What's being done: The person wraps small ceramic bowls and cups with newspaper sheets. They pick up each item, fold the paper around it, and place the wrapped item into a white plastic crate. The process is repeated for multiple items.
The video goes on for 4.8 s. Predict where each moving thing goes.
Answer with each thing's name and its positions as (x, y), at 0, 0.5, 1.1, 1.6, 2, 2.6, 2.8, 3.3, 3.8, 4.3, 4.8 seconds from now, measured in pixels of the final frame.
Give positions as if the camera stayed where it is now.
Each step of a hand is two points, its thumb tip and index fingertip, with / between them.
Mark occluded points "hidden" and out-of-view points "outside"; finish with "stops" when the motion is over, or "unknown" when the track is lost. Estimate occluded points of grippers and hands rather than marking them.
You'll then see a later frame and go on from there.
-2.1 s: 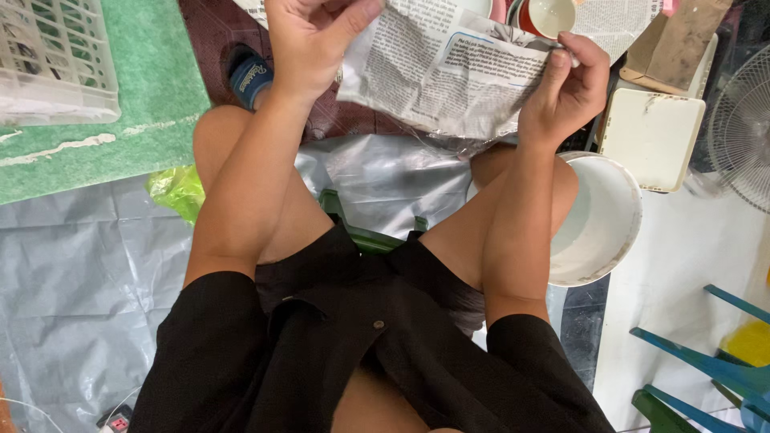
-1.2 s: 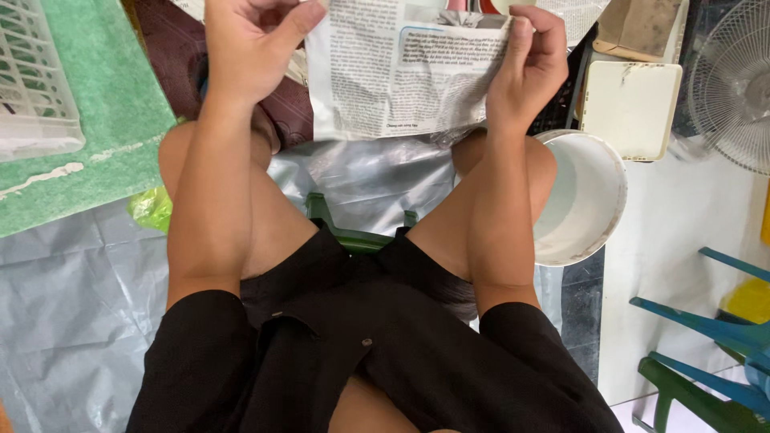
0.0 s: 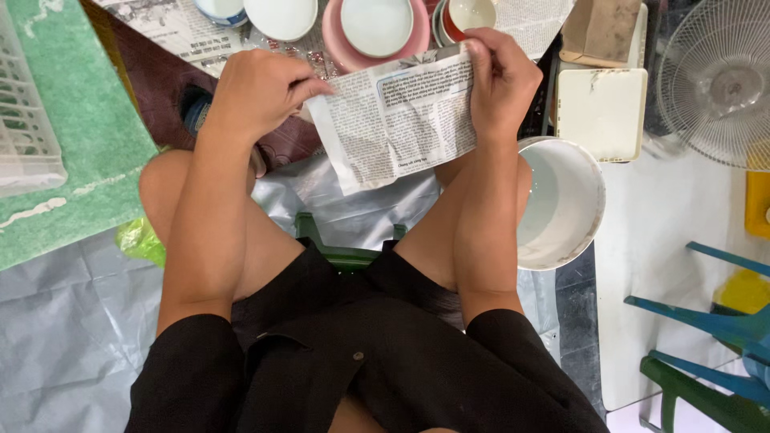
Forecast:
newspaper sheet with blue headline and portrait photo: (395, 120) (383, 154) (374, 68) (370, 74) (363, 66) (367, 62) (371, 57) (363, 81) (376, 93) (362, 109) (345, 102)
left hand: (334, 89)/(305, 86) (388, 128)/(366, 118) (342, 59)/(324, 60) (333, 61)/(332, 63) (327, 50)/(328, 49) (326, 56)/(326, 56) (326, 55)/(324, 58) (326, 41)/(319, 45) (342, 58)/(335, 62) (319, 32)/(315, 50) (310, 24)/(281, 55)
right hand: (473, 37)/(476, 31) (415, 66)/(421, 54) (392, 79)/(410, 35) (407, 55)/(410, 38) (418, 47)/(426, 40) (419, 58)/(421, 56) (417, 58)/(431, 54) (421, 62)/(421, 54) (435, 40)/(430, 36) (418, 53)/(435, 30) (379, 80)/(378, 61)

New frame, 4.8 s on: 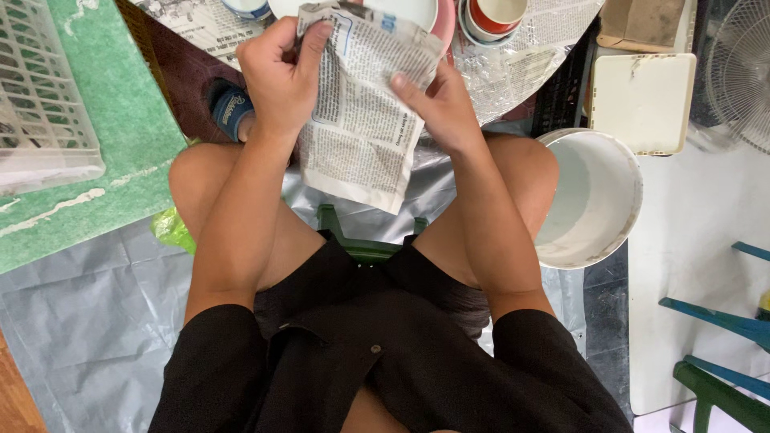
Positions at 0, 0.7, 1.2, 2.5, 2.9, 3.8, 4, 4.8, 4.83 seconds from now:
newspaper sheet with blue headline and portrait photo: (363, 102) (346, 75) (401, 104) (381, 100) (400, 85) (397, 119) (393, 56) (380, 91) (377, 92)
left hand: (329, 26)/(301, 57) outside/(265, 12) (341, 73)/(344, 58) (352, 66)/(344, 55) (319, 42)/(320, 27) (383, 110)/(376, 97) (367, 54)/(362, 58) (335, 79)/(358, 85) (335, 79)/(357, 84)
right hand: (398, 79)/(397, 60) (388, 74)/(387, 72) (444, 69)/(445, 59) (426, 56)/(423, 56) (463, 42)/(454, 43) (423, 68)/(426, 44) (417, 74)/(447, 5) (428, 57)/(412, 40) (422, 57)/(406, 41)

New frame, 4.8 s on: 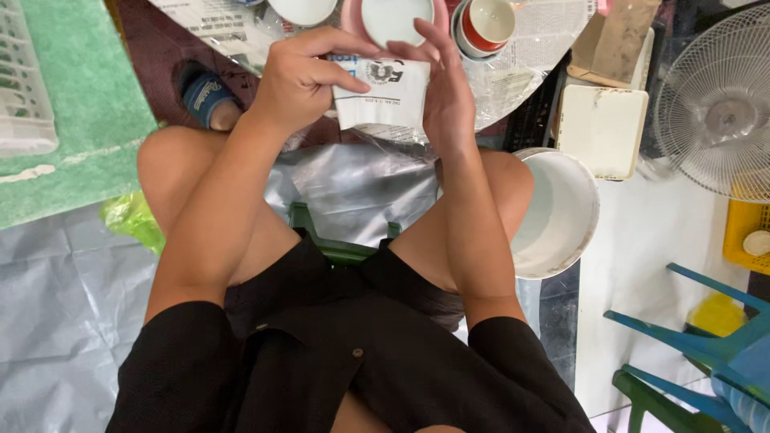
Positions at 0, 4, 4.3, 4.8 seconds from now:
right hand: (427, 65)/(414, 48) (201, 228)/(170, 202) (239, 184)/(212, 158) (288, 163)/(270, 136)

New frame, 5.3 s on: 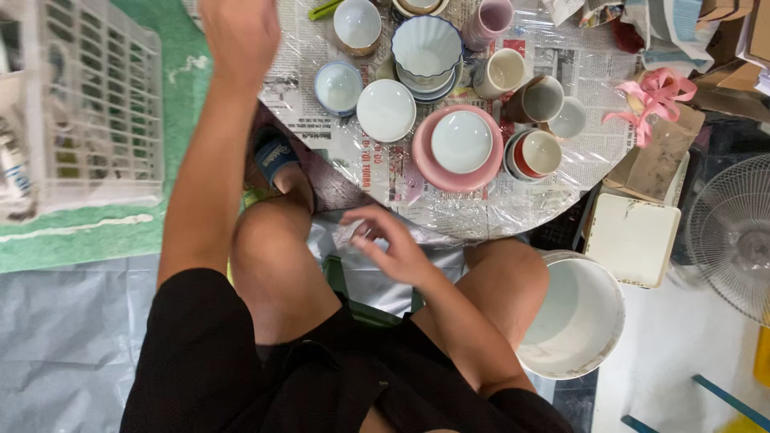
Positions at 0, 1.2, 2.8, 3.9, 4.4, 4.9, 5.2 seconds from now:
crumpled newspaper sheet with blue headline and group photo: hidden (472, 192) (481, 183) (479, 180) (474, 179) (462, 177) (470, 177)
small white ceramic bowl: hidden (478, 186) (469, 178) hidden hidden (338, 100) (338, 100)
right hand: (357, 244)/(349, 213) (475, 206)/(502, 188) (490, 198)/(490, 185) (497, 198)/(491, 185) (489, 203)/(484, 190) (474, 201)/(470, 189) (474, 204)/(468, 194)

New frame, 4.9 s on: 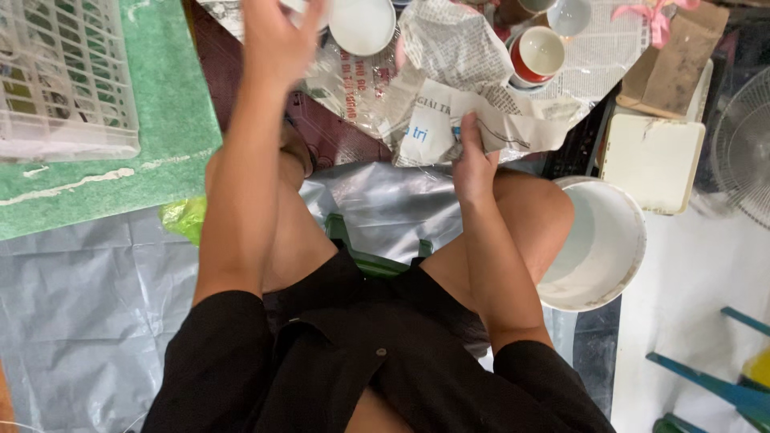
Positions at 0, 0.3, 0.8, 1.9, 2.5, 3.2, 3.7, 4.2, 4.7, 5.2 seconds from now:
crumpled newspaper sheet with blue headline and group photo: (457, 90) (463, 82) (447, 86) (418, 100) (434, 112) (436, 118) (426, 149) (422, 111) (471, 101) (432, 109)
left hand: (339, 12)/(330, 8) (422, 90)/(418, 37) (398, 78)/(404, 42) (374, 38)/(354, 61) (400, 57)/(392, 68) (406, 75)/(403, 77) (408, 79)/(406, 76) (377, 43)/(362, 54) (423, 118)/(409, 116) (407, 63)/(400, 65)
right hand: (472, 116)/(468, 105) (473, 121)/(467, 113) (461, 110)/(460, 100) (450, 107)/(446, 102) (491, 89)/(513, 89) (497, 99)/(513, 81) (508, 88)/(503, 81) (455, 118)/(452, 105) (547, 77)/(534, 89) (494, 94)/(501, 87)

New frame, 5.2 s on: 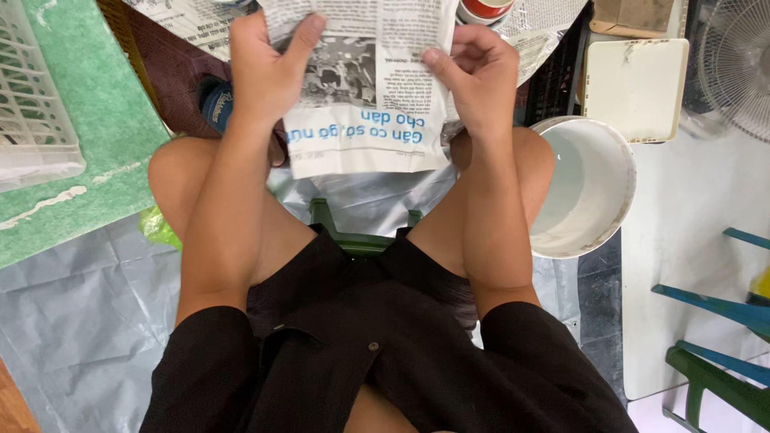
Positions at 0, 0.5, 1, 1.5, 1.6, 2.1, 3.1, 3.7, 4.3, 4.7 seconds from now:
crumpled newspaper sheet with blue headline and group photo: (367, 72) (374, 96) (359, 100) (363, 119) (363, 119) (363, 92) (369, 120) (379, 127) (393, 118) (378, 134)
left hand: (325, 23)/(322, 27) (317, 55)/(319, 41) (282, 71)/(320, 64) (329, 79)/(345, 51) (346, 79)/(345, 61) (314, 49)/(308, 47) (354, 75)/(345, 69) (354, 63)/(338, 42) (346, 86)/(332, 81) (370, 106)/(359, 83)
right hand: (433, 46)/(440, 37) (434, 60)/(434, 44) (412, 62)/(443, 6) (394, 74)/(418, 26) (396, 71)/(414, 24) (419, 39)/(423, 38) (412, 52)/(407, 46) (412, 59)/(410, 50) (459, 35)/(455, 29) (413, 60)/(411, 52)

